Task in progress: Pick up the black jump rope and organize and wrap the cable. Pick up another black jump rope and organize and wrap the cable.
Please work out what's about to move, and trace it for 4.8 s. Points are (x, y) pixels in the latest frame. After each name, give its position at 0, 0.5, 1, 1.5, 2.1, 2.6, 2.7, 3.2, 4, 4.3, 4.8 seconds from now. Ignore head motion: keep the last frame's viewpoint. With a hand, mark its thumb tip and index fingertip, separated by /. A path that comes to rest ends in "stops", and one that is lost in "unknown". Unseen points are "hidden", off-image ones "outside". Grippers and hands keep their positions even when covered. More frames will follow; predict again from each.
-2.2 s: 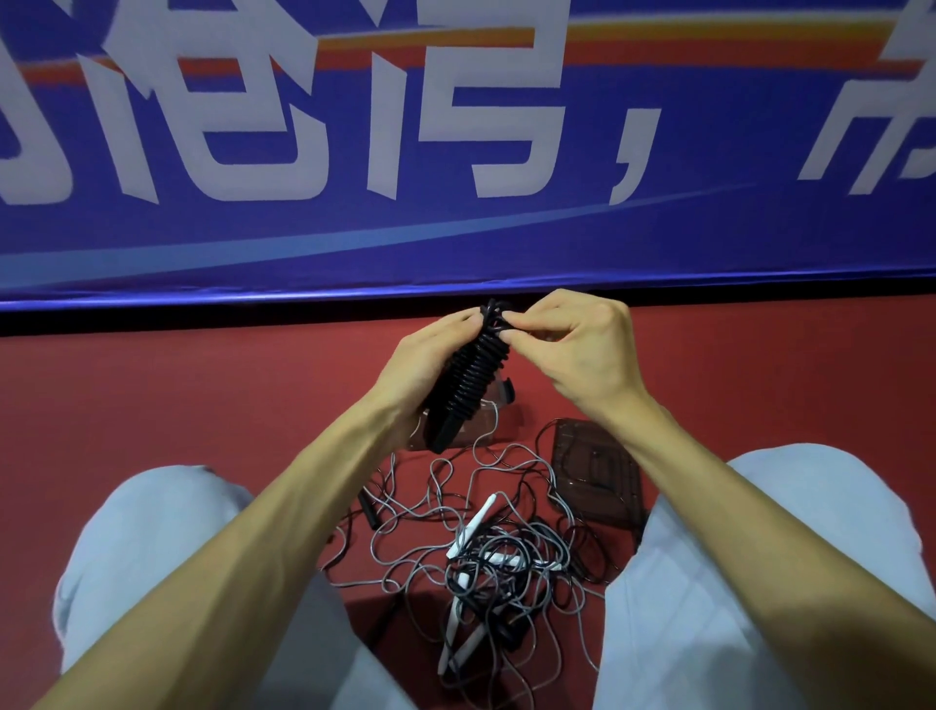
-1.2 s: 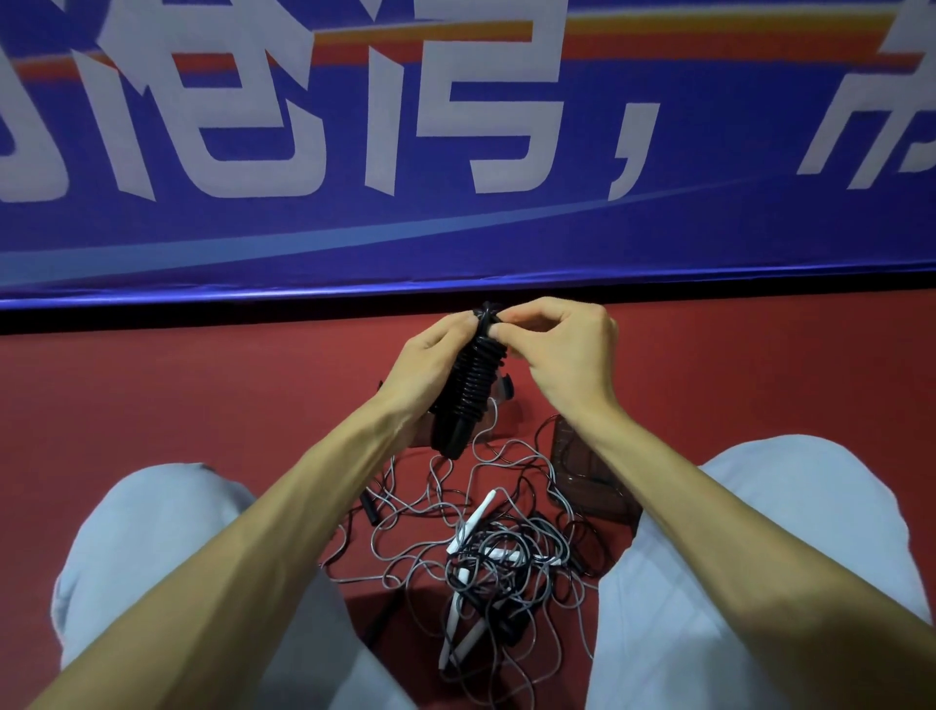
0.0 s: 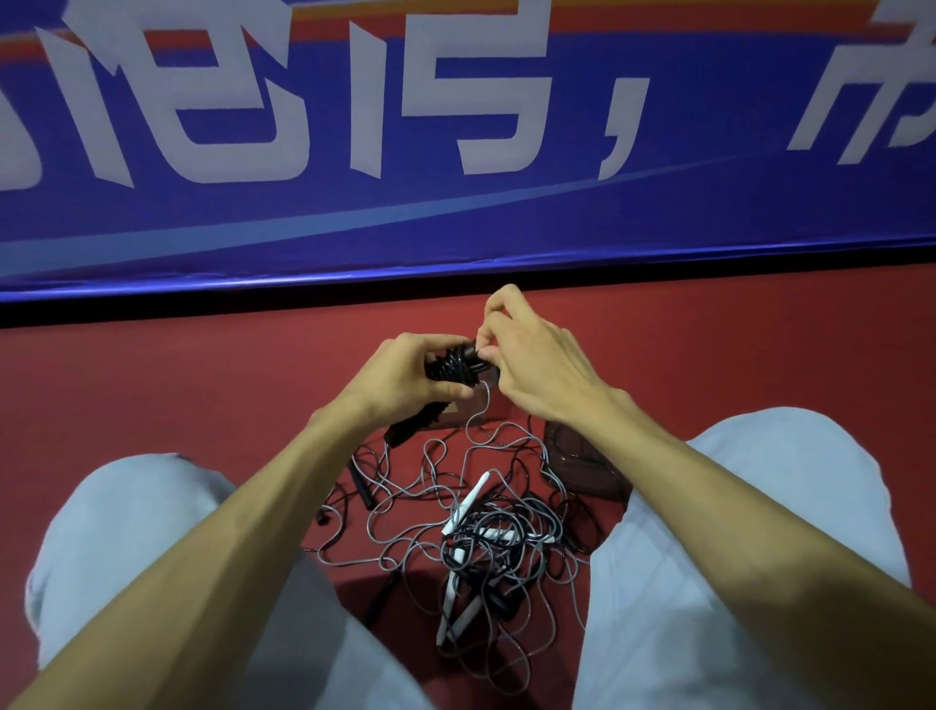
bundled black jump rope: (448, 373) (444, 364) (397, 391) (318, 481) (274, 557) (270, 536) (282, 595) (282, 595) hidden hidden hidden
black jump rope with dark cord: (361, 486) (361, 486) (361, 486) (361, 486) (361, 486) (270, 471) (273, 467) (334, 393) (451, 263) (455, 267) (392, 268)
left hand: (475, 392)/(477, 339) (469, 374)/(460, 326) (401, 409)/(394, 372) (316, 493)/(313, 477) (277, 559)/(258, 569) (275, 536)/(275, 538) (292, 528)/(293, 518) (366, 442)/(365, 439) (420, 280)/(426, 300) (431, 288)/(430, 272) (389, 266)/(412, 281)
right hand: (488, 346)/(488, 347) (495, 312)/(484, 329) (431, 330)/(427, 336) (354, 435)/(350, 435) (308, 521)/(323, 521) (317, 512)/(321, 511) (323, 505)/(327, 508) (368, 418)/(365, 421) (499, 289)/(490, 309) (486, 256)/(471, 281) (459, 360)/(465, 360)

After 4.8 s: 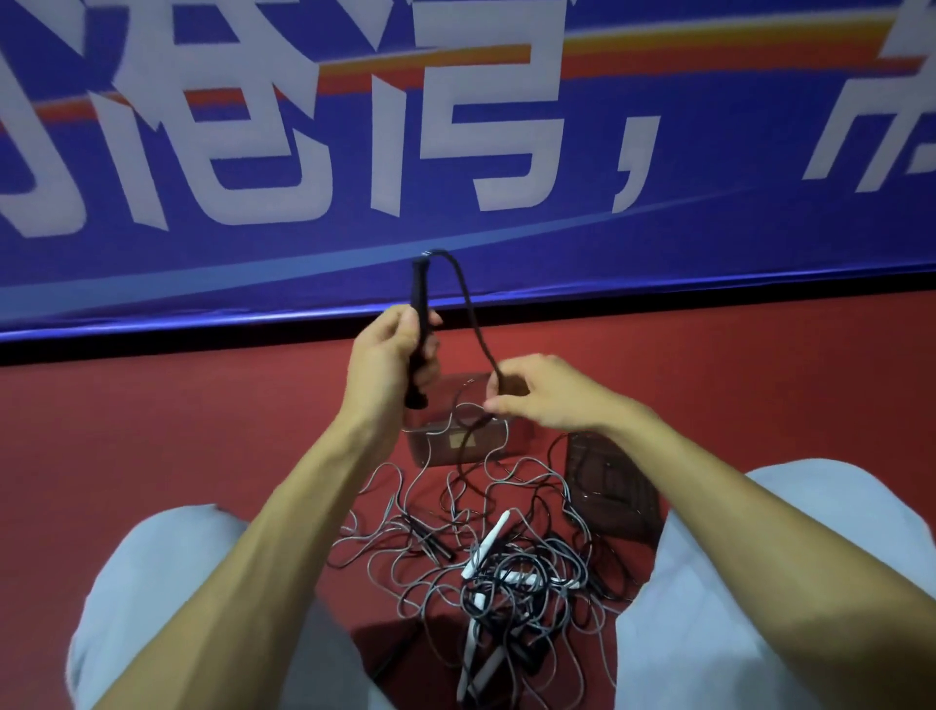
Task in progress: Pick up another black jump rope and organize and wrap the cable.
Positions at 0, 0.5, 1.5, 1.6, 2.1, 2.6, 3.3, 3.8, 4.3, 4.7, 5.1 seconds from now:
black jump rope with dark cord: (420, 325) (377, 333) (439, 374) (448, 381) (422, 392) (445, 392) (382, 360) (463, 379) (429, 360) (395, 355) (407, 352)
left hand: (413, 313)/(435, 329) (404, 320)/(404, 335) (500, 380)/(466, 384) (504, 390)/(480, 397) (418, 409)/(425, 412) (454, 415)/(458, 418) (412, 335)/(425, 344) (492, 391)/(508, 388) (465, 348)/(477, 352) (417, 301)/(426, 301) (441, 340)/(448, 329)
right hand: (481, 404)/(487, 403) (508, 360)/(492, 366) (517, 351)/(504, 327) (522, 345)/(512, 317) (595, 315)/(580, 308) (558, 339)/(552, 325) (478, 393)/(476, 380) (533, 289)/(532, 280) (537, 295)/(523, 308) (463, 402)/(448, 395) (476, 351)/(477, 348)

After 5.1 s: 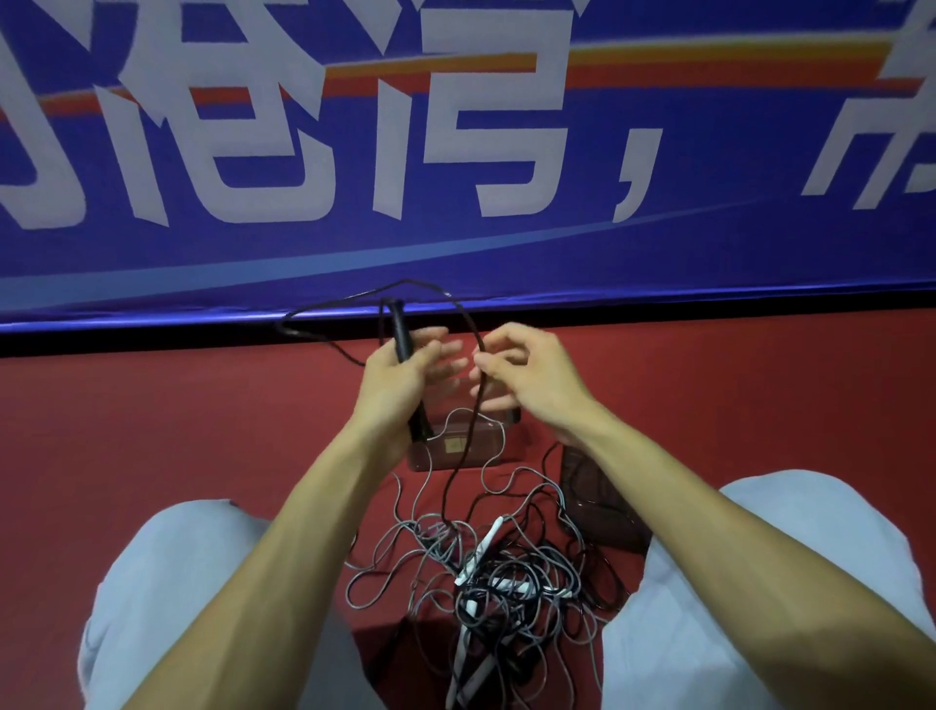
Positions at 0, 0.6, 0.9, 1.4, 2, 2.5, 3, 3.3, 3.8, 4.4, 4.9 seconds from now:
black jump rope with dark cord: (407, 356) (473, 397) (425, 362) (390, 364) (480, 411) (423, 368) (387, 363) (429, 373) (458, 383) (389, 369) (417, 374)
left hand: (440, 345)/(448, 334) (498, 417)/(505, 424) (466, 346)/(473, 349) (398, 306)/(408, 313) (508, 432)/(515, 429) (463, 341)/(467, 345) (405, 314)/(414, 324) (460, 372)/(463, 359) (489, 389)/(492, 389) (400, 306)/(407, 304) (453, 356)/(462, 342)
right hand: (476, 357)/(476, 354) (580, 283)/(580, 287) (545, 302)/(534, 304) (478, 381)/(466, 379) (555, 291)/(552, 282) (515, 344)/(499, 335) (486, 379)/(475, 366) (514, 332)/(506, 322) (576, 284)/(578, 283) (477, 403)/(460, 399) (529, 318)/(519, 313)

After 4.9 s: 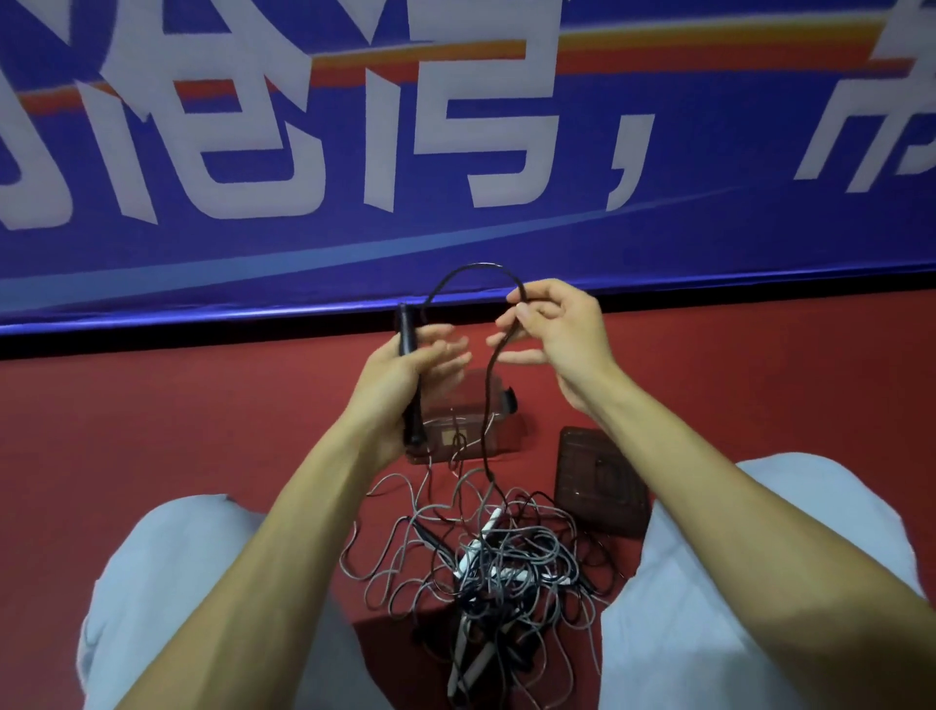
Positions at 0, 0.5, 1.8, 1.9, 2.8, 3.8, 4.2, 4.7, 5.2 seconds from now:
black jump rope with dark cord: (409, 366) (466, 384) (461, 375) (467, 376) (382, 358) (416, 354) (375, 353) (388, 346) (443, 376)
left hand: (446, 347)/(455, 332) (494, 394)/(499, 397) (478, 393)/(492, 373) (485, 391)/(498, 385) (383, 299)/(389, 298) (448, 324)/(457, 320) (381, 295)/(389, 294) (416, 332)/(418, 318) (464, 368)/(474, 365)
right hand: (521, 307)/(510, 302) (561, 282)/(567, 277) (532, 274)/(531, 268) (544, 270)/(542, 265) (479, 386)/(464, 391) (517, 326)/(506, 318) (481, 429)/(453, 423) (507, 349)/(482, 337) (533, 295)/(524, 296)

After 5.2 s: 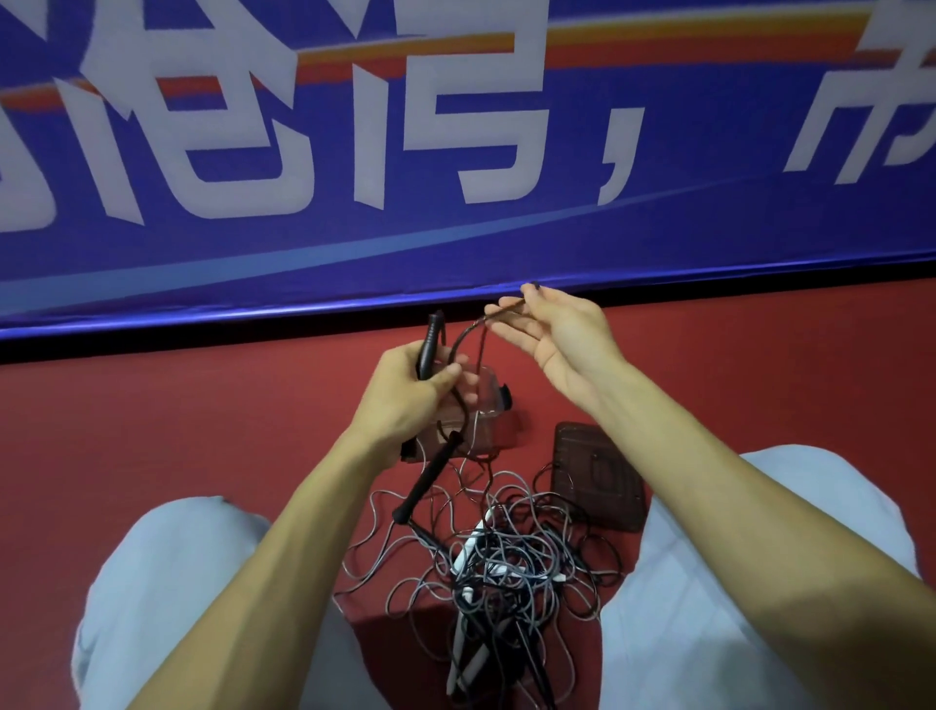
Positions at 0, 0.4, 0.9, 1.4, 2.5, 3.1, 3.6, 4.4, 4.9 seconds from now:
black jump rope with dark cord: (434, 373) (399, 368) (444, 377) (463, 382) (475, 354) (355, 296) (312, 320) (499, 400) (437, 334)
left hand: (456, 365)/(466, 362) (416, 334)/(421, 335) (467, 376)/(455, 399) (474, 388)/(437, 404) (493, 365)/(477, 378) (382, 291)/(383, 331) (328, 301)/(348, 322) (492, 369)/(461, 427) (409, 342)/(436, 338)
right hand: (524, 290)/(515, 291) (451, 369)/(446, 384) (489, 341)/(490, 352) (491, 298)/(481, 344) (519, 291)/(541, 321) (462, 375)/(481, 398) (467, 436)/(484, 441) (495, 341)/(518, 345) (478, 362)/(477, 380)

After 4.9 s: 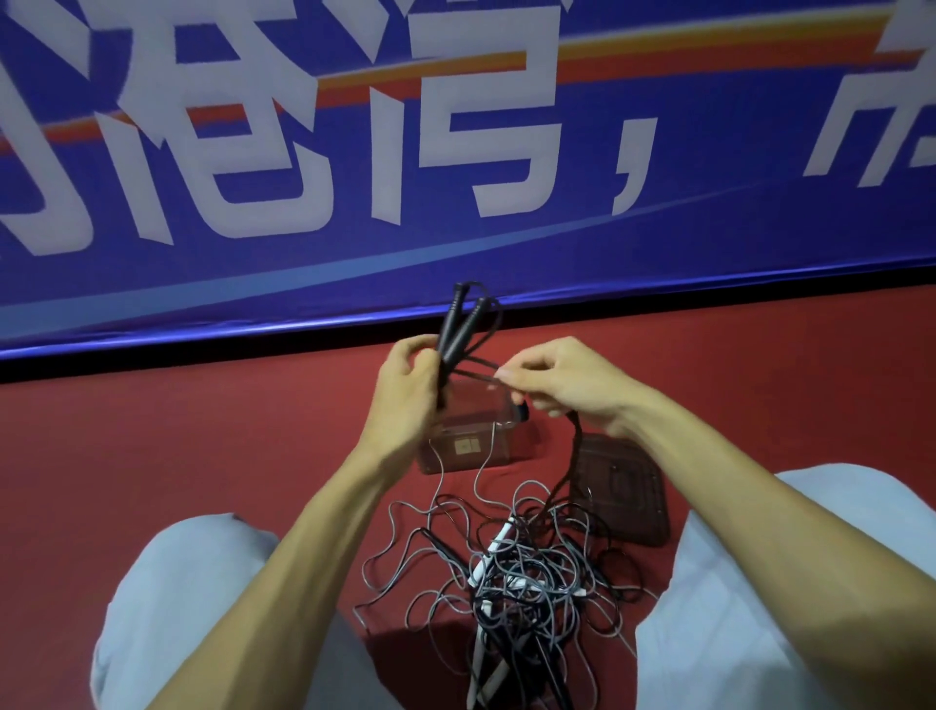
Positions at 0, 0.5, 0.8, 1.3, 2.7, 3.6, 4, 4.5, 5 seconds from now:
black jump rope with dark cord: (453, 348) (460, 383) (493, 417) (498, 429) (459, 364) (502, 428) (513, 397) (475, 361) (483, 394)
left hand: (427, 357)/(453, 353) (449, 371)/(440, 425) (477, 392)/(450, 449) (478, 376)/(451, 424) (458, 375)/(462, 392) (500, 455)/(485, 441) (509, 417)/(505, 428) (476, 382)/(482, 340) (474, 415)/(475, 398)
right hand: (495, 376)/(494, 394) (490, 428)/(472, 426) (509, 382)/(503, 371) (487, 386)/(493, 411) (539, 436)/(535, 450) (508, 385)/(515, 380) (531, 347)/(540, 363) (528, 426)/(494, 388) (565, 410)/(528, 425)

